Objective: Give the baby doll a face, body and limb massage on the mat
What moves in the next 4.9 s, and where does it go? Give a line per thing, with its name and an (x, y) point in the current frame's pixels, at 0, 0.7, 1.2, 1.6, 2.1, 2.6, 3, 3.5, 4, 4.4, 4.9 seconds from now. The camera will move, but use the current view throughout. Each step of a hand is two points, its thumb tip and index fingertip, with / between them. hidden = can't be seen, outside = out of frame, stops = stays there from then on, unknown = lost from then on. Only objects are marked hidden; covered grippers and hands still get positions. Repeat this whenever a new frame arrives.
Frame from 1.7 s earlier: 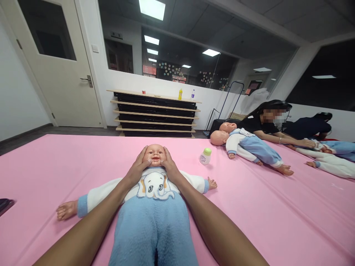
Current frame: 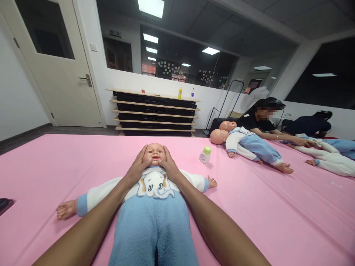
right hand: (160, 161)/(165, 146) (160, 161)/(165, 146) (161, 161)/(165, 146) (160, 161)/(165, 146) (160, 161)/(165, 145) (159, 162)/(165, 145) (157, 163)/(165, 146) (156, 164)/(165, 146) (162, 158)/(164, 145) (154, 167)/(166, 145) (162, 156)/(164, 145)

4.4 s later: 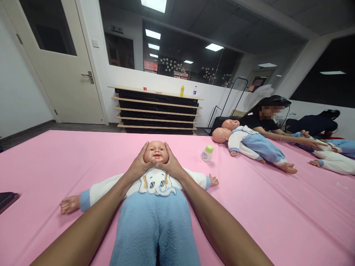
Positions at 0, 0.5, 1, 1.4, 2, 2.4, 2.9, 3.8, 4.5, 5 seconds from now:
baby doll in blue and white elephant outfit: (156, 194) (156, 195) (155, 196) (156, 203) (156, 203) (157, 208) (156, 206) (155, 210) (154, 205) (154, 205)
left hand: (158, 159)/(148, 142) (152, 155)/(148, 143) (151, 154)/(146, 143) (140, 175)/(138, 159) outside outside outside outside (210, 222)/(207, 190) (206, 142)/(207, 149)
right hand: (156, 164)/(168, 143) (164, 154)/(166, 143) (165, 154)/(169, 144) (174, 172)/(174, 162) outside unknown

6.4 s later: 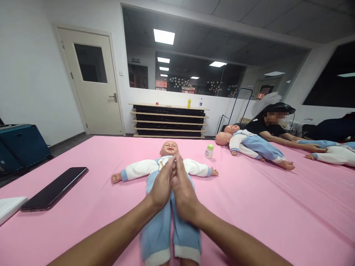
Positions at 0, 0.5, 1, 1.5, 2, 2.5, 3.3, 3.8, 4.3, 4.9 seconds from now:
left hand: (172, 158)/(181, 154) (177, 170)/(180, 163) (171, 174)/(172, 162) (174, 178)/(181, 171) (165, 170)/(166, 162) (166, 175)/(168, 169) (166, 171)/(171, 163) (165, 174)/(167, 160) (170, 171)/(174, 165) (167, 176)/(166, 160)
right hand: (174, 179)/(179, 158) (166, 175)/(164, 161) (169, 177)/(169, 161) (172, 179)/(175, 162) (169, 176)/(171, 162) (166, 179)/(163, 166) (168, 177)/(172, 160) (165, 179)/(165, 163) (170, 177)/(175, 160) (166, 180)/(165, 165)

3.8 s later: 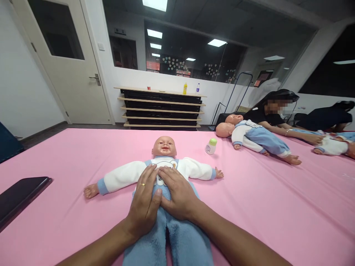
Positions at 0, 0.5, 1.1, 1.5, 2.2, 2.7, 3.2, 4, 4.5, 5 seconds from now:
left hand: (158, 189)/(160, 169) (165, 184)/(171, 173) (161, 193)/(159, 170) (167, 194)/(175, 183) (159, 186)/(157, 165) (165, 186)/(173, 175) (157, 184)/(154, 165) (155, 178)/(157, 166) (161, 194)/(169, 181) (154, 179)/(158, 167)
right hand: (159, 195)/(158, 171) (165, 188)/(171, 164) (161, 194)/(158, 172) (168, 190)/(174, 165) (160, 195)/(158, 171) (164, 192)/(172, 165) (158, 198)/(156, 175) (159, 198)/(159, 175) (163, 193)/(169, 167) (159, 200)/(156, 178)

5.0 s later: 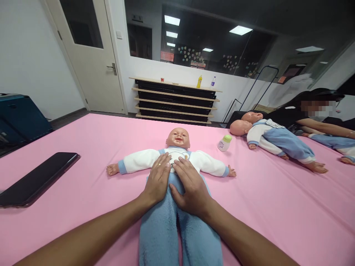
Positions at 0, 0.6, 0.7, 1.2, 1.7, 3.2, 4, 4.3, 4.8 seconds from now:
left hand: (169, 166)/(172, 156) (174, 177)/(179, 162) (175, 178)/(182, 168) (174, 169)/(178, 158) (175, 177)/(178, 159) (177, 179)/(186, 170) (174, 176)/(174, 156) (177, 183)/(186, 167) (176, 172)/(180, 159)
right hand: (174, 185)/(172, 165) (175, 180)/(177, 158) (175, 180)/(181, 157) (175, 181)/(181, 158) (176, 181)/(176, 160) (176, 180)/(187, 157) (175, 182)/(174, 161) (176, 181)/(182, 156) (178, 180)/(180, 159)

